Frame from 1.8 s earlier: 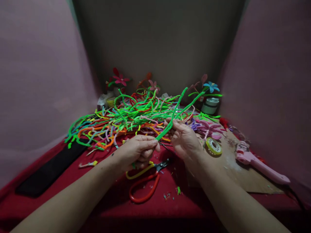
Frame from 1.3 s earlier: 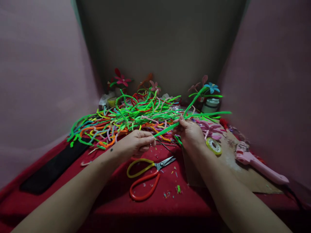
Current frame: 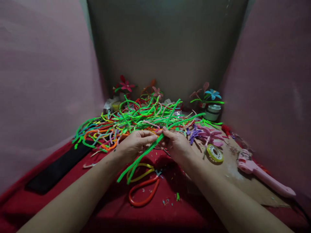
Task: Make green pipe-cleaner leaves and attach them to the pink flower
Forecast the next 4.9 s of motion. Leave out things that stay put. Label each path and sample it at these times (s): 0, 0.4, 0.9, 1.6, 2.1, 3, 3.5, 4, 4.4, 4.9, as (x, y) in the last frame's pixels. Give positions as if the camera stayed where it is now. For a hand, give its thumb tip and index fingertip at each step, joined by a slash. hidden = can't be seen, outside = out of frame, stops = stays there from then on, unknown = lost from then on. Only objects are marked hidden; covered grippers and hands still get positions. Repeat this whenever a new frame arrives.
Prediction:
green pipe-cleaner bunch (leaf): (162, 135) (161, 139) (160, 138) (160, 137) (158, 138) (162, 142) (160, 141) (158, 140) (153, 140) (138, 128)
left hand: (159, 138)/(159, 141) (160, 140)/(160, 144) (161, 139)/(159, 141) (161, 140)/(161, 145) (159, 140)/(158, 140) (155, 144)/(165, 140) (153, 143)/(162, 138) (157, 141)/(158, 136) (154, 133)/(151, 137) (137, 123)/(133, 125)
right hand: (163, 129)/(159, 134) (161, 135)/(159, 135) (163, 138)/(166, 137) (161, 136)/(161, 138) (160, 138)/(159, 140) (159, 142)/(159, 139) (159, 143)/(159, 139) (158, 146)/(160, 144) (154, 147)/(155, 148) (155, 148)/(156, 153)

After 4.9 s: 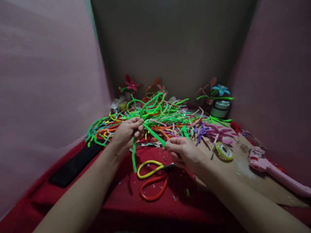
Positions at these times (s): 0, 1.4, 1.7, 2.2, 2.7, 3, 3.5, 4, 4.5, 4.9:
green pipe-cleaner bunch (leaf): (146, 126) (167, 132) (163, 141) (164, 147) (167, 143) (166, 139) (164, 143) (159, 136) (166, 139) (167, 138)
left hand: (145, 121)/(141, 123) (167, 137)/(169, 137) (164, 133)/(159, 138) (148, 117)/(146, 122) (147, 117)/(147, 120) (166, 141)/(165, 144) (163, 131)/(159, 134) (159, 129)/(157, 130) (168, 138)/(165, 140) (167, 137)/(163, 139)
right hand: (164, 146)/(165, 150) (166, 138)/(169, 138) (163, 145)/(161, 149) (167, 151)/(164, 154) (169, 146)/(166, 147) (167, 144)/(167, 146) (165, 151)/(161, 153) (169, 166)/(169, 176) (166, 139)/(167, 145) (170, 141)/(169, 142)

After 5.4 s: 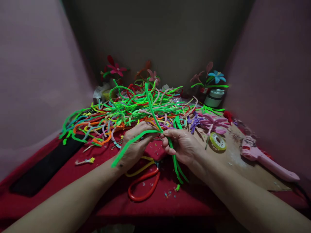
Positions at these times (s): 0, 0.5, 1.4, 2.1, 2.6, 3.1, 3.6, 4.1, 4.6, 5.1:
green pipe-cleaner bunch (leaf): (161, 132) (162, 138) (166, 155) (171, 146) (166, 125) (156, 125) (145, 132) (152, 145) (154, 152) (154, 151)
left hand: (158, 134)/(159, 136) (156, 141)/(162, 135) (165, 153)/(157, 165) (164, 148)/(172, 145) (173, 134)/(160, 141) (158, 123)/(151, 130) (146, 129)/(137, 133) (152, 142)/(147, 146) (154, 131)/(152, 134) (155, 128)/(156, 128)
right hand: (165, 134)/(163, 135) (165, 138)/(164, 140) (174, 166)/(169, 169) (173, 146)/(178, 156) (173, 137)/(173, 152) (159, 131)/(161, 139) (157, 148)/(161, 157) (157, 134)/(157, 137) (156, 136)/(156, 145) (153, 135)/(151, 141)

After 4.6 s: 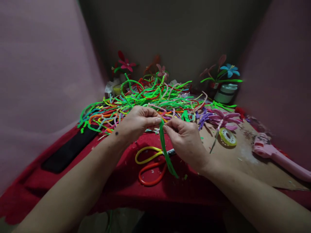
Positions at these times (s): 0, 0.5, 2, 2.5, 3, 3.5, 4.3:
green pipe-cleaner bunch (leaf): (163, 141) (164, 140) (177, 141) (168, 132) (166, 131) (167, 126) (166, 125)
left hand: (163, 121)/(161, 124) (165, 118)/(166, 119) (169, 116)/(165, 123) (161, 112)/(157, 119) (159, 109)/(154, 117) (170, 119)/(163, 126) (170, 121)/(163, 128)
right hand: (165, 127)/(165, 135) (163, 125)/(161, 131) (164, 128)/(163, 134) (164, 133)/(164, 140) (164, 134)/(164, 141) (167, 131)/(165, 137) (168, 131)/(166, 136)

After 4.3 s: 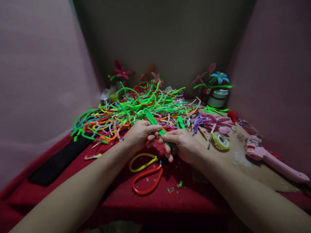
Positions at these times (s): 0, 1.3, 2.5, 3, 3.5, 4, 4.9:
green pipe-cleaner bunch (leaf): (160, 131) (171, 143) (166, 124) (165, 132) (164, 122) (165, 136) (171, 144)
left hand: (164, 127)/(157, 134) (166, 143)/(167, 146) (159, 128)/(160, 130) (162, 135)/(160, 141) (158, 126)/(159, 128) (164, 137)/(160, 144) (161, 135)/(161, 141)
right hand: (162, 137)/(160, 143) (168, 144)/(168, 149) (167, 128)/(169, 133) (169, 132)/(167, 136) (163, 130)/(164, 132) (169, 134)/(167, 139) (162, 141)/(166, 147)

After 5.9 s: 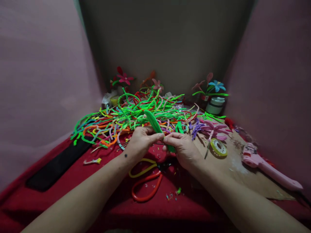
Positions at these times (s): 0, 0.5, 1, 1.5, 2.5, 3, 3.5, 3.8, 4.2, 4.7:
green pipe-cleaner bunch (leaf): (158, 129) (160, 138) (160, 140) (160, 143) stops
left hand: (164, 136)/(164, 138) (166, 132)/(160, 138) (159, 123)/(150, 131) (158, 125)/(149, 133) (154, 125)/(154, 128) (153, 126)/(149, 132) (156, 124)/(155, 130) (156, 123)/(148, 132) (155, 120)/(147, 131) (152, 121)/(151, 124)
right hand: (164, 141)/(164, 144) (160, 142)/(164, 149) (160, 146)/(165, 151) (160, 148)/(164, 154) stops

